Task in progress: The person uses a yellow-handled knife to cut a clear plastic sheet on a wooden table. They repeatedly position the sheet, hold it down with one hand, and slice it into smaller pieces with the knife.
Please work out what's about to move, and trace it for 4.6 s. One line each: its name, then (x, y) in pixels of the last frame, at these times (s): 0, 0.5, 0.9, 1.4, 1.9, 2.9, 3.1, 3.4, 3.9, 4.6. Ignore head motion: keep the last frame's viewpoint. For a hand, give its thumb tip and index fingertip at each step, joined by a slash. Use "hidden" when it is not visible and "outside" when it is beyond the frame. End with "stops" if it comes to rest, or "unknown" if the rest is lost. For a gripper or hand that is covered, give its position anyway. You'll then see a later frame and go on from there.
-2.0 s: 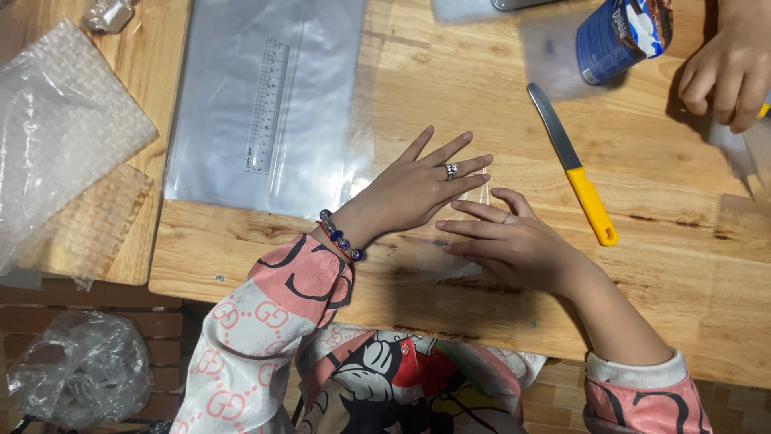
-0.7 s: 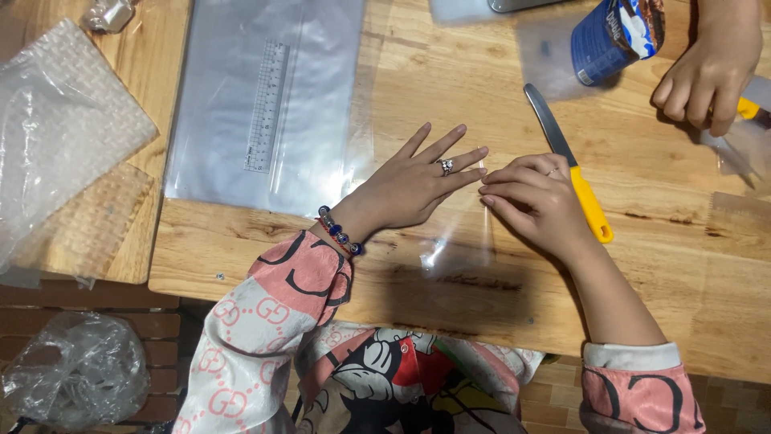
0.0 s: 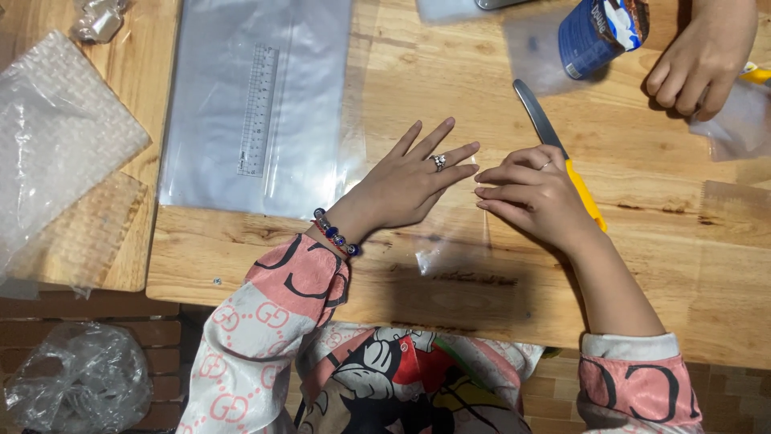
yellow-handled knife: (563, 156) (563, 156) (563, 156) (563, 156) (563, 156) (525, 344) (518, 331) (506, 312) (502, 296) (499, 282)
clear plastic sheet: (448, 219) (445, 214) (444, 212) (443, 209) (443, 211) (440, 210) (439, 209) (438, 208) (434, 210) (442, 212)
left hand: (443, 184)/(473, 168) (455, 223)/(475, 171) (462, 236)/(475, 170) (469, 253)/(474, 168) (461, 264)/(476, 165) (461, 264)/(474, 166) unknown
right hand: (479, 200)/(482, 195) (484, 234)/(485, 201) (490, 263)/(481, 195) (487, 266)/(479, 189) (530, 211)/(540, 142) (536, 375)/(533, 350) (527, 362)/(523, 340) (514, 342)/(511, 313) (497, 330)/(504, 299) (491, 310)/(501, 283)

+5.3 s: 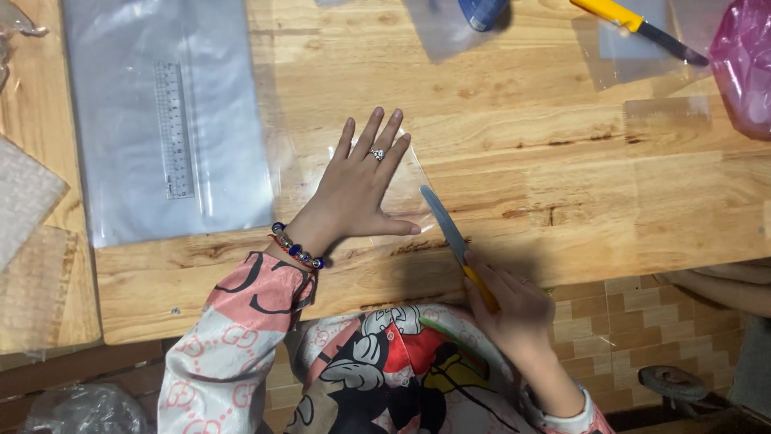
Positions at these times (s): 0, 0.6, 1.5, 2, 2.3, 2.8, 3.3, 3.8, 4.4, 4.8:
yellow-handled knife: (461, 254) (446, 245) (459, 247) (446, 224) (454, 231) (435, 218) (445, 219) (431, 201) (440, 207) (417, 204)
right hand: (470, 282)/(469, 259) (451, 278)/(451, 255) (468, 272)/(466, 253) (453, 261)/(455, 229) (461, 265)/(464, 238) (442, 250)/(442, 222) (453, 254)/(455, 225) (442, 231)/(439, 208) (450, 239)/(448, 216) (428, 227)/(424, 206)

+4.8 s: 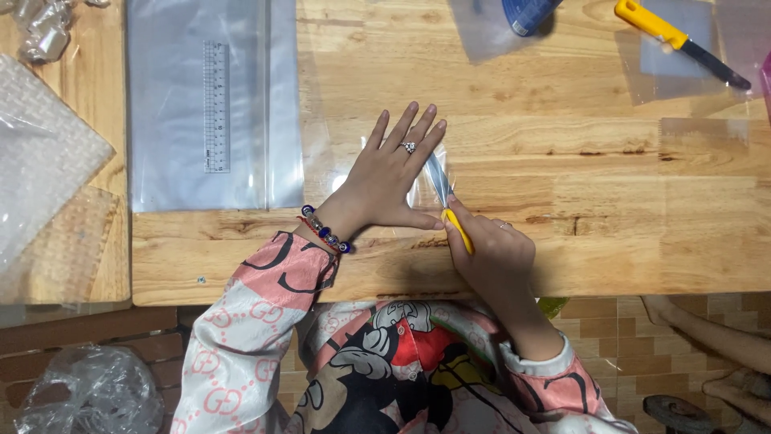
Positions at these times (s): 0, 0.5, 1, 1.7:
yellow-handled knife: (443, 199) (460, 192) (450, 179) (451, 175)
right hand: (451, 223)/(450, 202) (467, 223)/(468, 202) (456, 212)/(457, 188) (455, 206)/(458, 183)

